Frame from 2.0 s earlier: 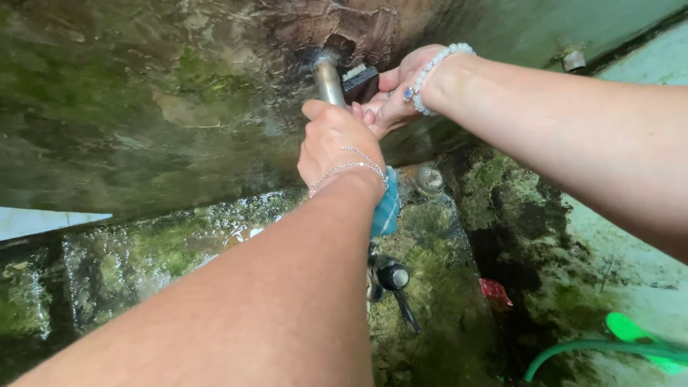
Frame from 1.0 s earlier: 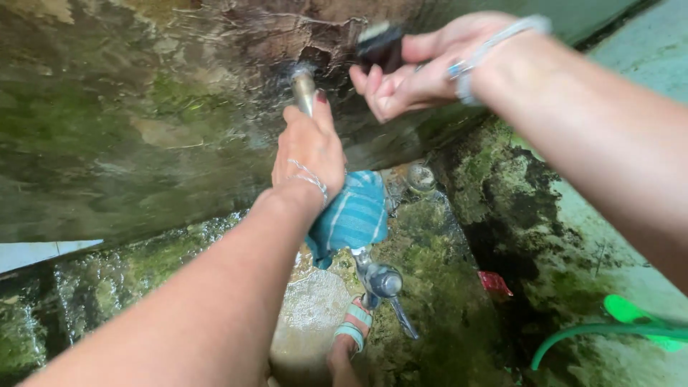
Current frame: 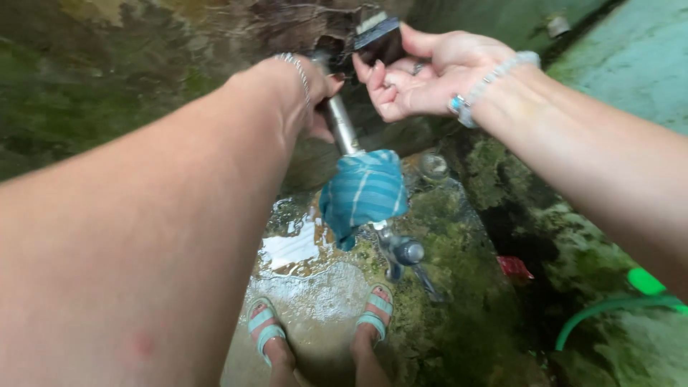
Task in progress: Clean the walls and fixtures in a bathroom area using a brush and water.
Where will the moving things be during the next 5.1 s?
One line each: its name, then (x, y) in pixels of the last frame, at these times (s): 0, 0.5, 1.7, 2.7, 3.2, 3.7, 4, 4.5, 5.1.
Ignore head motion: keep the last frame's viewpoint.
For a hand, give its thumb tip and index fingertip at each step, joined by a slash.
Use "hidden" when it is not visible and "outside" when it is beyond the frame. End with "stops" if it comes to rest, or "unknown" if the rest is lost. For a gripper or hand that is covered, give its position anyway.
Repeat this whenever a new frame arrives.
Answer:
black scrub brush: (377, 38) (396, 95) (360, 82) (381, 116) (390, 132) (395, 154) (394, 103) (396, 96) (338, 73)
left hand: (345, 84)/(338, 104) (334, 114)/(340, 121) (335, 64)/(322, 82) (359, 110)/(358, 117) (343, 116)/(366, 124) (346, 106)/(364, 112) (358, 100)/(371, 122) (339, 80)/(367, 112) (292, 123)/(327, 140)
right hand: (405, 37)/(376, 57) (406, 71)/(402, 113) (384, 84)/(375, 104) (410, 104)/(402, 121) (411, 131)/(432, 129) (413, 163)/(407, 145) (376, 103)/(378, 125) (402, 110)/(402, 113) (396, 109)/(327, 94)

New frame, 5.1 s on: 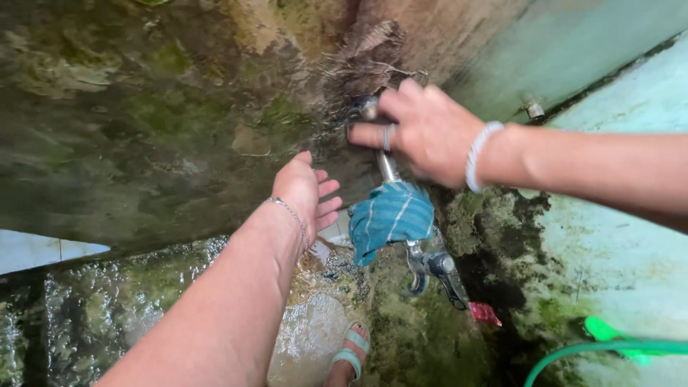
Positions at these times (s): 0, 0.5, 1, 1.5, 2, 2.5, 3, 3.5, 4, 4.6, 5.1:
black scrub brush: (363, 120) (387, 114) (391, 117) (354, 129) (376, 174) (266, 103) outside hidden hidden hidden hidden
left hand: (306, 155)/(330, 174) (314, 138)/(340, 160) (311, 136)/(337, 159) (310, 136)/(333, 162) (315, 139)/(318, 162) (200, 36)/(281, 57) unknown
right hand: (406, 155)/(352, 135) (402, 135)/(368, 99) (403, 141)/(376, 102) (398, 150)/(345, 139) (398, 179)/(376, 157) (337, 13)/(334, 66) unknown

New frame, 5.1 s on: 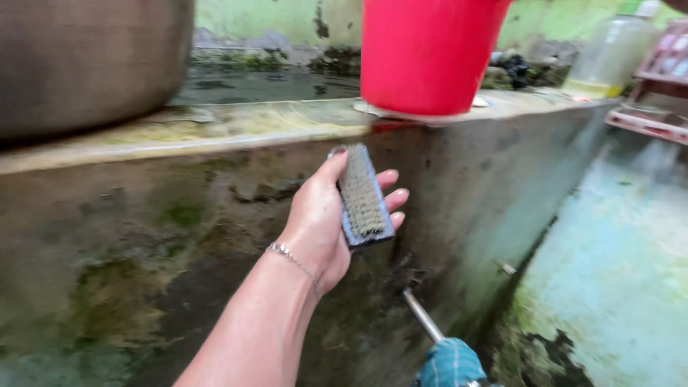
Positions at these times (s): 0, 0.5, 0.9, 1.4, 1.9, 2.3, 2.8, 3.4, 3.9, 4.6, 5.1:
black scrub brush: (361, 196) (418, 286) (435, 305) (402, 301) (372, 300) (382, 315) (390, 330) (398, 368) outside outside outside
red plastic water dipper: (386, 151) (515, 265) (579, 331) (548, 307) (476, 290) (498, 296) (483, 307) (564, 366) outside outside outside
left hand: (340, 154)/(373, 159) (413, 265)/(424, 268) (430, 287)/(443, 286) (408, 294)/(409, 295) (372, 291)/(376, 294) (385, 308)/(388, 312) (393, 318)/(396, 320) (420, 363)/(385, 367) outside outside (470, 377)/(481, 384)

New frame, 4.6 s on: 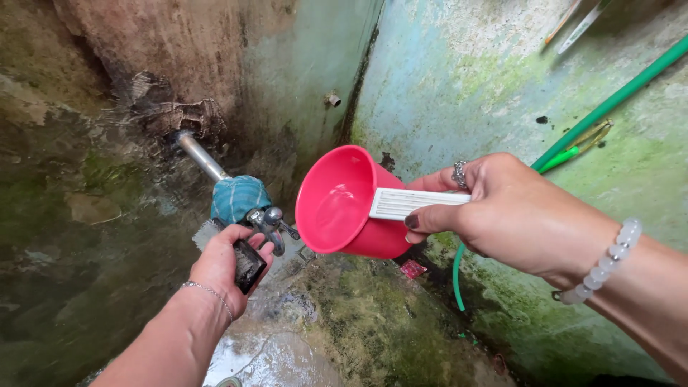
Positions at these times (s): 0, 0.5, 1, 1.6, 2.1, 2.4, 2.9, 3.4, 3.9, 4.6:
black scrub brush: (234, 255) (247, 239) (205, 214) (131, 125) outside hidden hidden (227, 139) (326, 141) (198, 74)
red plastic water dipper: (353, 204) (310, 183) (241, 122) (261, 80) outside hidden hidden outside stops
left hand: (247, 228)/(254, 233) (231, 210)/(250, 212) (204, 170)/(202, 170) (126, 105)/(103, 127) unknown
right hand: (415, 217)/(412, 205) (403, 198)/(392, 190) (294, 144)/(290, 120) outside unknown

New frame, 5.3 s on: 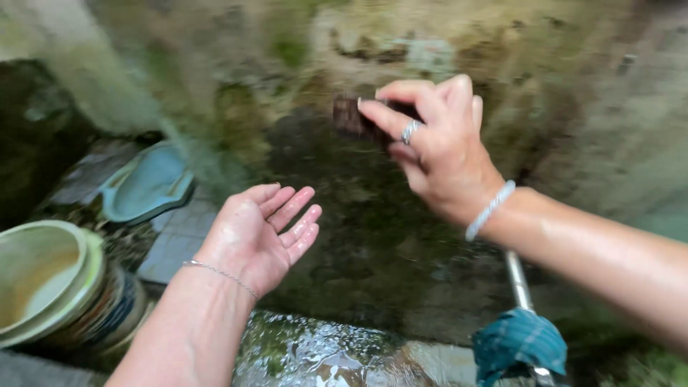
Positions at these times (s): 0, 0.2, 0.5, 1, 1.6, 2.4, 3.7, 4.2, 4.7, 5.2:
black scrub brush: (374, 118) (271, 58) (276, 116) (184, 124) (229, 216) (187, 205) (226, 213) (246, 226) (260, 239) (252, 246)
left hand: (276, 184)/(297, 188) (218, 202)/(247, 204) (211, 191)/(237, 199) (171, 211)/(216, 213) (190, 241)/(238, 237) (179, 225)/(212, 225) (219, 207)/(228, 206) (253, 235)/(262, 238) (264, 236)/(265, 239) (252, 235)/(252, 241)
right hand: (402, 148)/(368, 109) (308, 80)/(248, 61) (310, 121)/(254, 116) (225, 149)/(171, 147) (239, 210)/(210, 213) (204, 207)/(209, 193) (223, 242)/(200, 236) (249, 249)/(252, 243) (265, 259)/(269, 246) (281, 267)/(266, 249)

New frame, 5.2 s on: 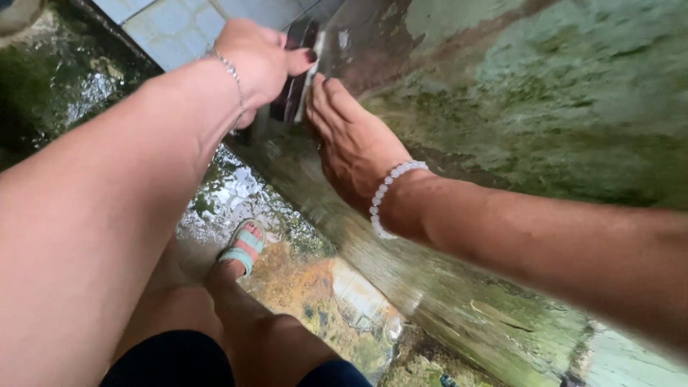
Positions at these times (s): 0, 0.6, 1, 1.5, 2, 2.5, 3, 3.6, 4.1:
black scrub brush: (298, 71) (320, 50) (348, 48) (325, 54) outside outside (250, 7) outside outside
left hand: (313, 57)/(304, 63) (330, 50)/(310, 47) (351, 63)/(333, 16) (333, 55)/(315, 27) outside outside outside/(264, 1) outside outside
right hand: (332, 161)/(326, 108) (335, 181)/(330, 149) (353, 195)/(334, 167) (353, 194)/(339, 175) (347, 173)/(347, 173) (336, 159)/(333, 157) (303, 124)/(282, 101) outside outside

